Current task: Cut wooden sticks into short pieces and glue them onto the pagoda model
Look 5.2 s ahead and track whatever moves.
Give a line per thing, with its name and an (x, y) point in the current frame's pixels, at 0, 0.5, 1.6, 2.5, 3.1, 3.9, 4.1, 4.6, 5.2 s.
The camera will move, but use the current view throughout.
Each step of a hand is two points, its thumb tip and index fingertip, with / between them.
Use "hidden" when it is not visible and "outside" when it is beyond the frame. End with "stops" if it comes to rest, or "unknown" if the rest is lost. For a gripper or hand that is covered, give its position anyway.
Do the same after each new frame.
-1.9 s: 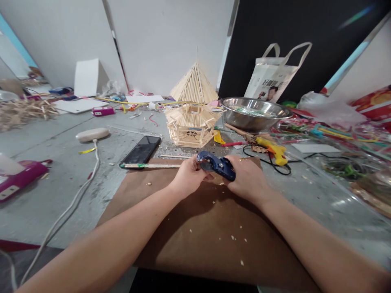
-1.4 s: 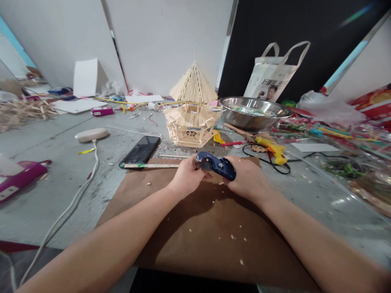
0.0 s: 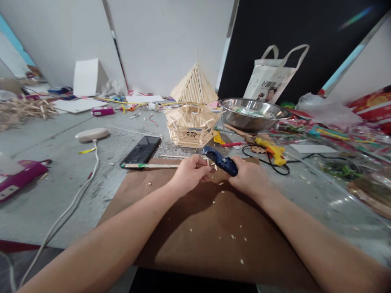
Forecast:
short wooden stick: (208, 162) (200, 162) hidden hidden hidden hidden hidden hidden hidden
short wooden stick: hidden (211, 165) hidden hidden (209, 165) (207, 160) (207, 158) (204, 159) hidden
left hand: (211, 168)/(208, 167) (198, 167)/(195, 173) (210, 175)/(212, 165) (211, 173)/(209, 172) (207, 167)/(206, 169) (208, 166)/(207, 165) (206, 169)/(212, 164) (211, 170)/(212, 167) (213, 169)/(212, 167)
right hand: (230, 173)/(231, 165) (231, 168)/(233, 157) (239, 173)/(238, 153) (238, 171)/(238, 152) (230, 169)/(233, 151) (230, 174)/(226, 150) (229, 175)/(224, 153) (226, 175)/(223, 154) (227, 175)/(222, 158)

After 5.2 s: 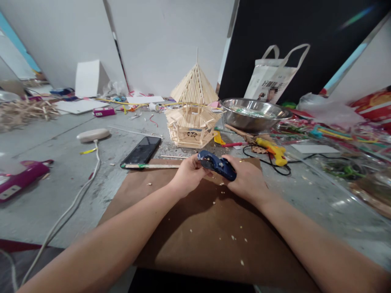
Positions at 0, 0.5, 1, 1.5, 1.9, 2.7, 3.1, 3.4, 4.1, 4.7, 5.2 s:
blue cutting pliers: (224, 167) (224, 168) (224, 168) (224, 168) (229, 163) (225, 167) (224, 167) (223, 167) (223, 168) (231, 161) (239, 168)
short wooden stick: hidden hidden hidden hidden (207, 162) (205, 160) (204, 160) (203, 161) (203, 161) (204, 161) (200, 169)
left hand: (213, 170)/(212, 167) (206, 171)/(209, 168) (208, 171)/(209, 169) (211, 170)/(212, 167) (211, 167)/(206, 166) (204, 169)/(206, 171) (205, 170)/(206, 173) (204, 170)/(205, 172) (203, 171)/(206, 172) (204, 166)/(203, 171) (198, 173)/(193, 177)
right hand: (227, 175)/(222, 158) (228, 176)/(223, 161) (228, 177)/(225, 166) (228, 176)/(227, 169) (231, 172)/(231, 164) (227, 175)/(225, 160) (227, 177)/(224, 161) (227, 177)/(224, 162) (227, 177)/(224, 166) (229, 170)/(233, 160) (248, 172)/(243, 163)

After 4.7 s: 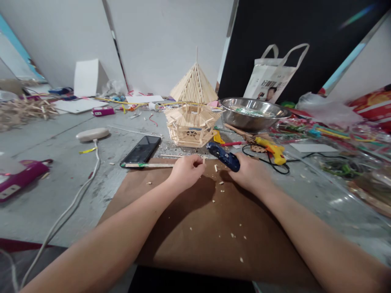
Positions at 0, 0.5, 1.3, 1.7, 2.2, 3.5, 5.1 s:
blue cutting pliers: (230, 160) (238, 167) (236, 162) (234, 161) (231, 163) (233, 159) (225, 169)
short wooden stick: (203, 160) (199, 167) hidden hidden hidden hidden hidden
left hand: (203, 165)/(202, 170) (197, 172)/(193, 175) (222, 182)/(220, 171) (216, 177)/(213, 171) (221, 184)/(218, 173) (207, 166)/(205, 170) unknown
right hand: (229, 169)/(232, 159) (247, 171)/(242, 162) (241, 168)/(239, 151) (237, 169)/(235, 152) (236, 169)/(233, 154) (232, 168)/(231, 150) (223, 177)/(218, 161)

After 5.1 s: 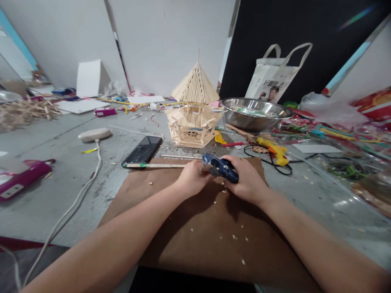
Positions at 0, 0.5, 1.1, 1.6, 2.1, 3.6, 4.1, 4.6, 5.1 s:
blue cutting pliers: (227, 169) (228, 165) (227, 166) (226, 167) (226, 168) (232, 162) (233, 163) (240, 170) (240, 170)
short wooden stick: hidden (208, 159) (206, 160) (205, 161) (206, 161) (207, 157) (201, 149) hidden hidden
right hand: (225, 178)/(219, 161) (236, 175)/(227, 157) (235, 176)/(227, 160) (233, 176)/(227, 162) (233, 176)/(228, 166) (227, 168)/(238, 162) (227, 165)/(233, 153) (221, 171)/(216, 172) (231, 161)/(226, 161)

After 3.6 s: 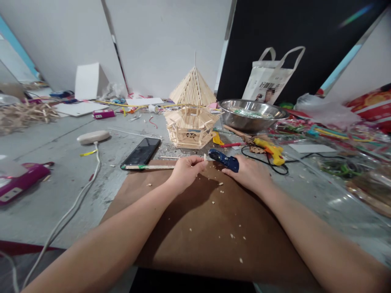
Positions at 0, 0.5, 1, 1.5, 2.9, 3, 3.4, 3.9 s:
blue cutting pliers: (230, 163) (231, 164) (237, 170) stops
yellow hot glue gun: (271, 150) (271, 150) (271, 150) (271, 150) (290, 130) (297, 119) (251, 82) (210, 90)
short wooden stick: (205, 158) (199, 150) hidden hidden (174, 95) (174, 96) (172, 97) (175, 100)
left hand: (208, 162)/(207, 167) (200, 156)/(200, 161) (211, 171)/(212, 175) (215, 159)/(218, 164) (171, 96)/(172, 100) (171, 97)/(172, 102) stops
right hand: (225, 169)/(236, 162) (225, 166)/(230, 154) (219, 172)/(213, 173) (228, 162)/(223, 162) (284, 134)/(287, 139) (286, 124)/(286, 129) (235, 97)/(235, 98) (201, 96)/(205, 105)

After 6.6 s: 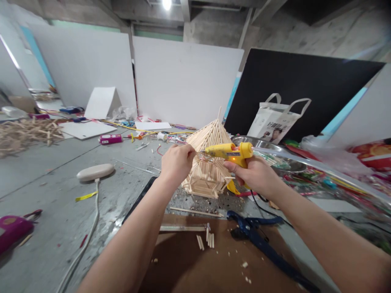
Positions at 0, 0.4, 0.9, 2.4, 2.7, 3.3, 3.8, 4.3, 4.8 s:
yellow hot glue gun: (233, 154) (233, 154) (232, 155) (238, 152) (264, 154) (283, 170) stops

